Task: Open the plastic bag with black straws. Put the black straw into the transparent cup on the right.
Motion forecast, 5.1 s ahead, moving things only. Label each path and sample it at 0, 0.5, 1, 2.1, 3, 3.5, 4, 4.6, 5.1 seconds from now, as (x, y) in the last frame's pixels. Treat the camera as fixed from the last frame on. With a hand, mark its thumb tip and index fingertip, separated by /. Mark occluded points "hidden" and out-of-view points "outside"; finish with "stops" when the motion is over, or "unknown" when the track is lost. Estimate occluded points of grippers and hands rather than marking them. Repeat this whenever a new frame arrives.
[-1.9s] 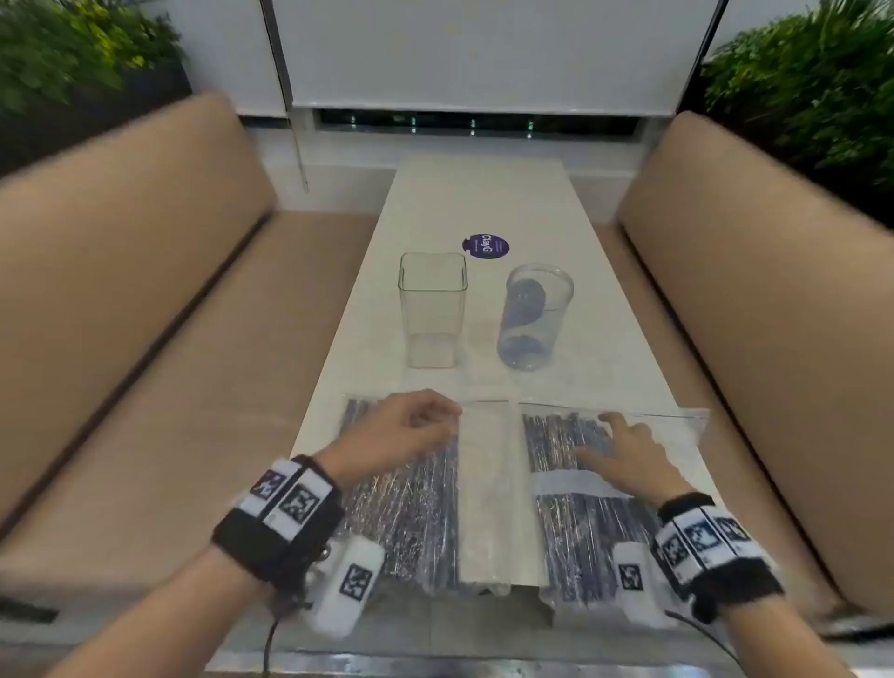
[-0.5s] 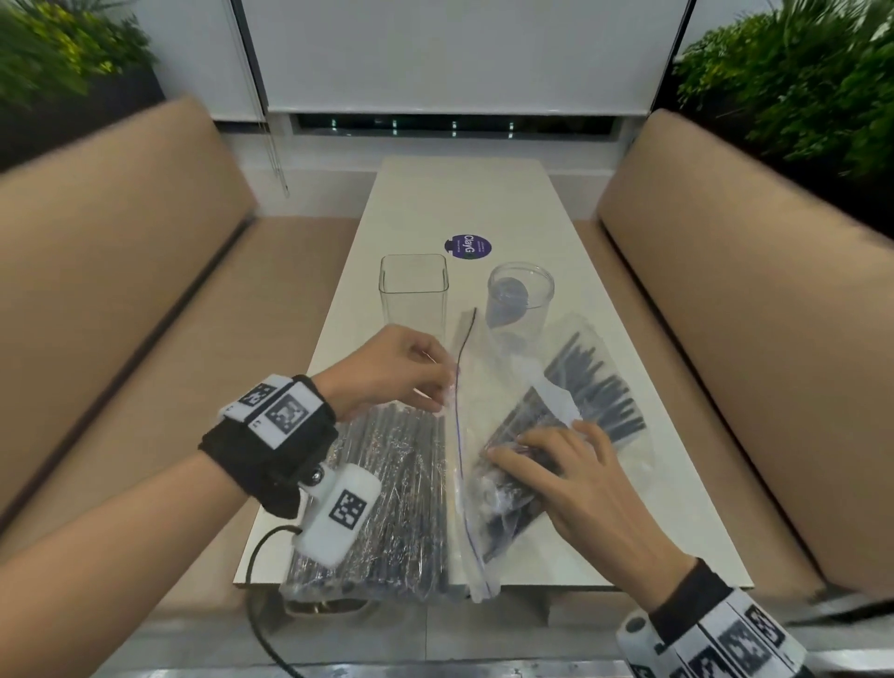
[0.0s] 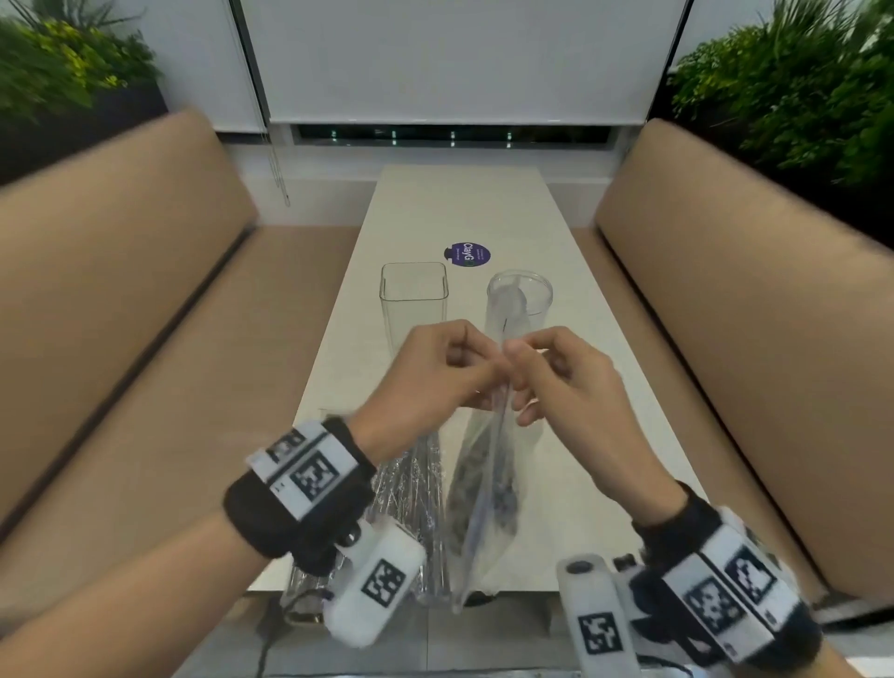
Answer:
clear zip bag of black straws: (485, 482) (488, 505) (500, 492) (495, 468) (499, 411) (499, 408) (489, 397) (486, 447) (515, 419)
left hand: (500, 368)/(499, 367) (486, 345)/(478, 355) (454, 336)/(459, 337) (476, 372)/(483, 349) (441, 437)/(461, 309) (449, 460)/(458, 309) (516, 410)/(417, 324) (449, 463)/(457, 413) (523, 433)/(465, 365)
right hand: (509, 345)/(509, 355) (463, 378)/(476, 396) (481, 353)/(498, 377) (535, 359)/(516, 354) (549, 402)/(531, 395) (567, 350)/(541, 366) (474, 429)/(522, 336) (503, 401)/(503, 374) (518, 440)/(546, 361)

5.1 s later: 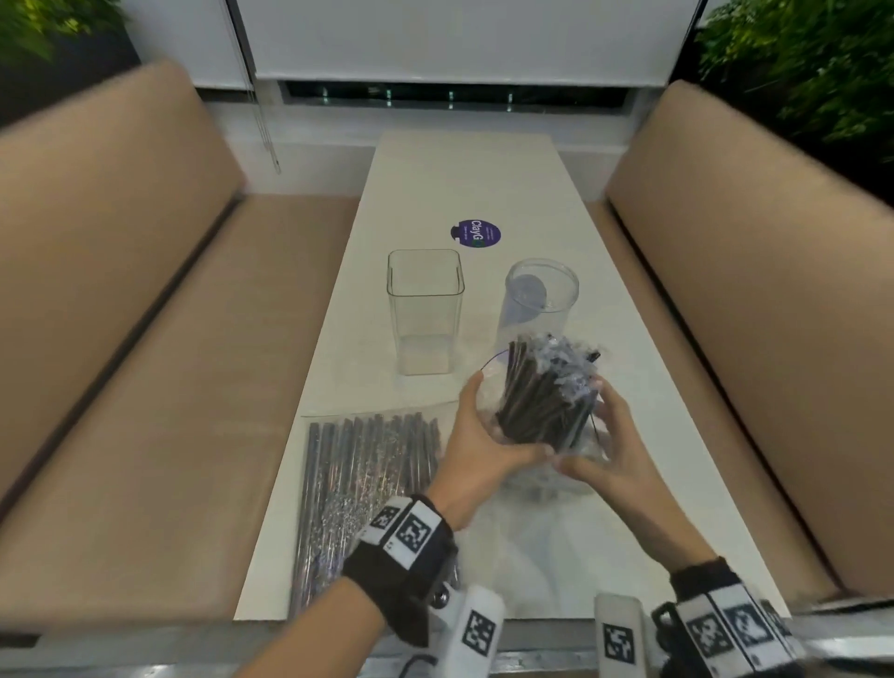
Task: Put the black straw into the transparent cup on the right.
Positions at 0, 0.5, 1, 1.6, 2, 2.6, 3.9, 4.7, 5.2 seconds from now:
clear zip bag of black straws: (545, 440) (577, 436) (603, 426) (516, 384) (500, 379) (487, 386) (493, 416) (516, 413) (506, 404)
bunch of black straws: hidden hidden (825, 324) outside (854, 44) (622, 183) (646, 263) stops
bunch of black straws: hidden hidden hidden hidden hidden hidden hidden (572, 315) (627, 283)
left hand: (554, 456)/(485, 372) (556, 473)/(527, 361) (619, 440)/(563, 386) (542, 373)/(474, 336) (508, 373)/(480, 340) (507, 378)/(441, 347) (514, 380)/(443, 355) (535, 368)/(470, 335) (526, 370)/(451, 343)
right hand: (552, 468)/(581, 374) (595, 446)/(581, 393) (612, 357)/(618, 337) (703, 133)/(718, 135) outside (526, 193)/(538, 179) (570, 269)/(567, 253) (524, 317)/(525, 307) (580, 241)/(571, 240)

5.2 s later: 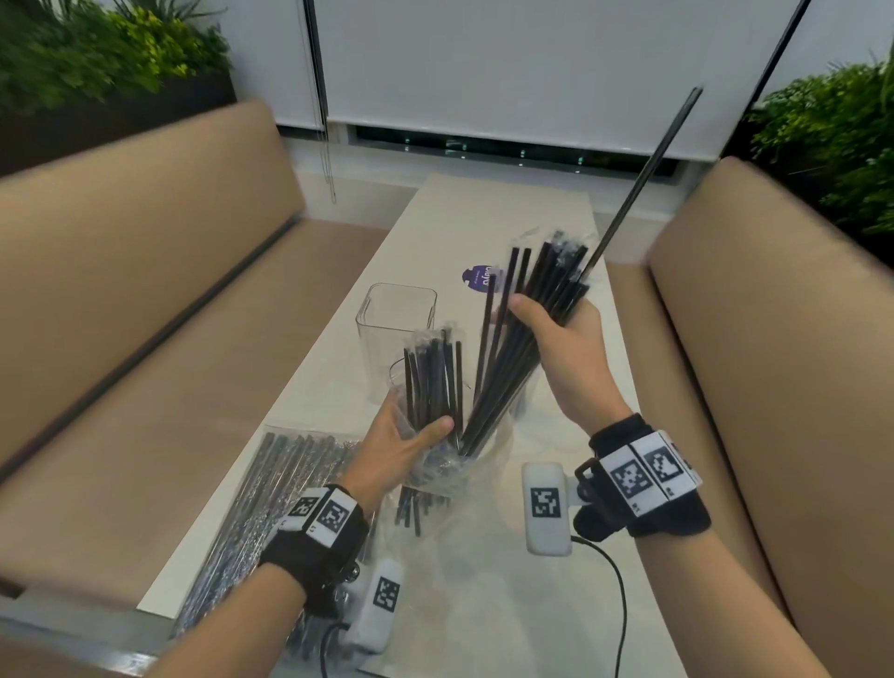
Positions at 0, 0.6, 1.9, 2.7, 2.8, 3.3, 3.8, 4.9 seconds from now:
clear zip bag of black straws: (436, 447) (439, 439) (428, 438) (428, 436) (429, 437) (417, 442) (415, 444) (444, 418)
bunch of black straws: (528, 343) (577, 274) (528, 310) (528, 323) stops
single black straw: hidden hidden (549, 340) (536, 459) (536, 450) (560, 465) (492, 383) hidden
left hand: (454, 416)/(401, 377) (445, 413)/(402, 377) (433, 403)/(388, 375) (436, 396)/(398, 376) (437, 397)/(399, 374) (427, 401)/(390, 377) (422, 409)/(385, 383) (443, 433)/(438, 363)
right hand: (513, 296)/(505, 294) (586, 217)/(596, 216) (520, 265)/(551, 254) (555, 405)/(577, 424) (524, 433)/(554, 441) (549, 464)/(550, 444) (465, 338)/(463, 358) (472, 322)/(468, 334)

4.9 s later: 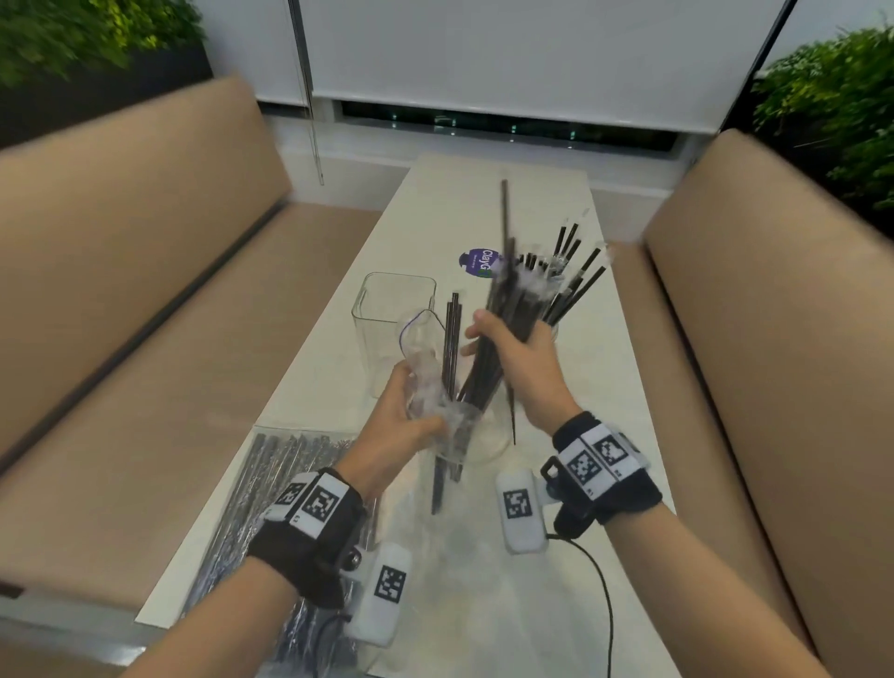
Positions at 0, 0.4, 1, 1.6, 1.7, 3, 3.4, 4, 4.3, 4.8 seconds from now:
clear zip bag of black straws: (447, 412) (475, 409) (467, 388) (471, 388) (470, 399) (532, 461) stops
bunch of black straws: (500, 350) (576, 273) (528, 340) (555, 314) (562, 311) hidden hidden (509, 323) stops
left hand: (449, 432)/(441, 358) (456, 426)/(451, 363) (437, 380)/(431, 341) (429, 385)/(418, 325) (424, 398)/(409, 332) unknown
right hand: (477, 314)/(473, 328) (557, 212)/(560, 216) (509, 300)/(516, 302) (539, 279)/(547, 274) (548, 274)/(557, 267) unknown

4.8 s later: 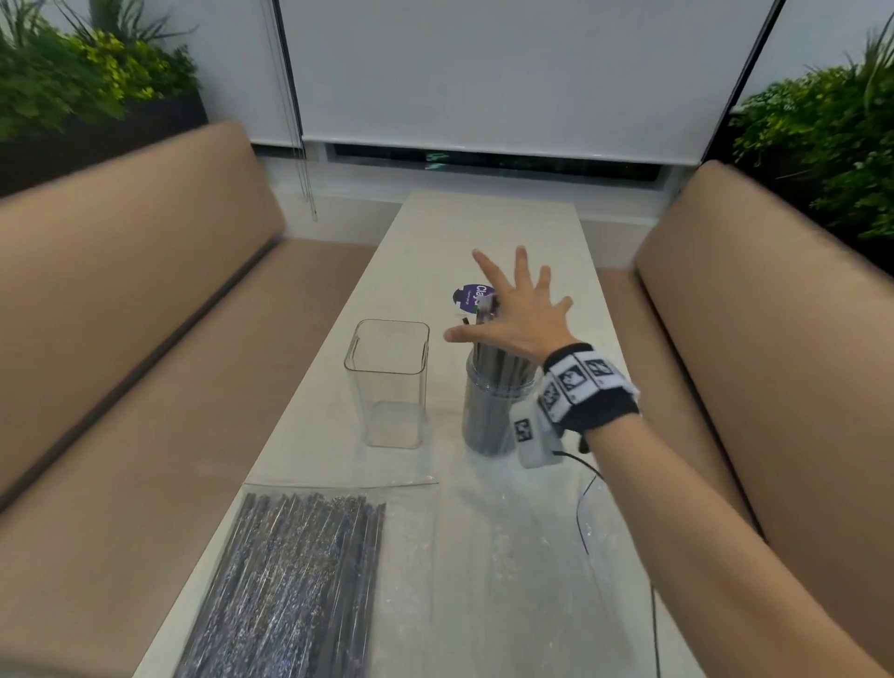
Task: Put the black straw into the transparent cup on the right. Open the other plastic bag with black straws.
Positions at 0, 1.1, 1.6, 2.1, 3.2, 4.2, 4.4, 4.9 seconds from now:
clear zip bag of black straws: (293, 587) (293, 587) (293, 587) (293, 587) (148, 436) (163, 593) (176, 618) (199, 598)
bunch of black straws: (500, 375) hidden (537, 370) stops

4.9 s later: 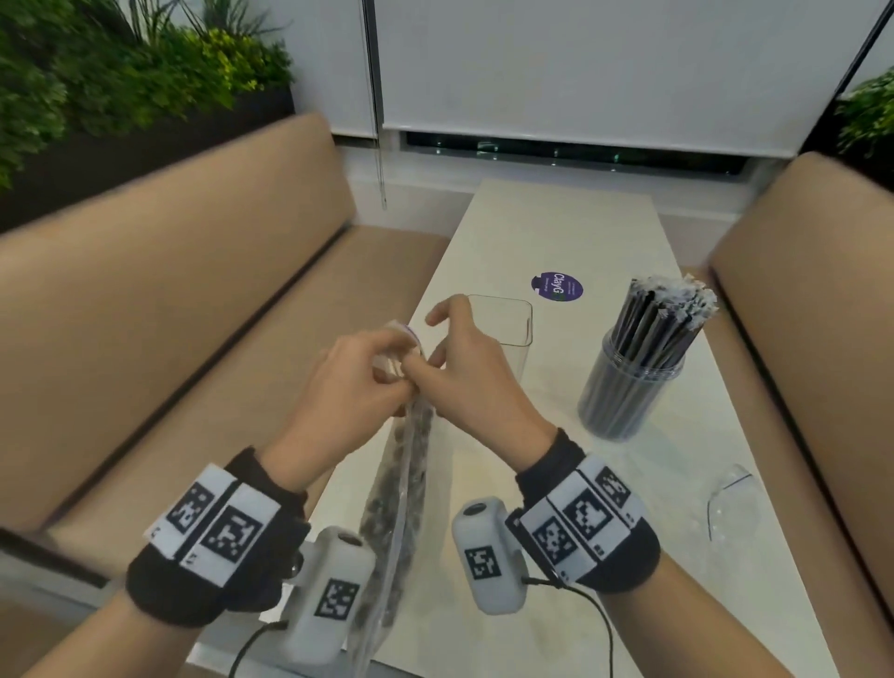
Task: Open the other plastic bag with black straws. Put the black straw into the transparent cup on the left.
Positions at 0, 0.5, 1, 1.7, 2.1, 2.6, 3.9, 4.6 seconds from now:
clear zip bag of black straws: (401, 503) (443, 477) (440, 420) (434, 434) (425, 435) (411, 441) (395, 456) (413, 467)
left hand: (409, 378)/(434, 370) (381, 429)/(407, 363) (348, 450)/(382, 348) (409, 434)/(398, 409) (383, 432)/(383, 366) (382, 490)/(381, 405) (397, 475)/(317, 354) (405, 502)/(395, 436)
right hand: (408, 355)/(425, 329) (468, 411)/(445, 394) (525, 416)/(511, 419) (457, 385)/(447, 373) (456, 399)/(453, 382) (420, 378)/(423, 353) (427, 404)/(430, 425) (467, 436)/(460, 386)

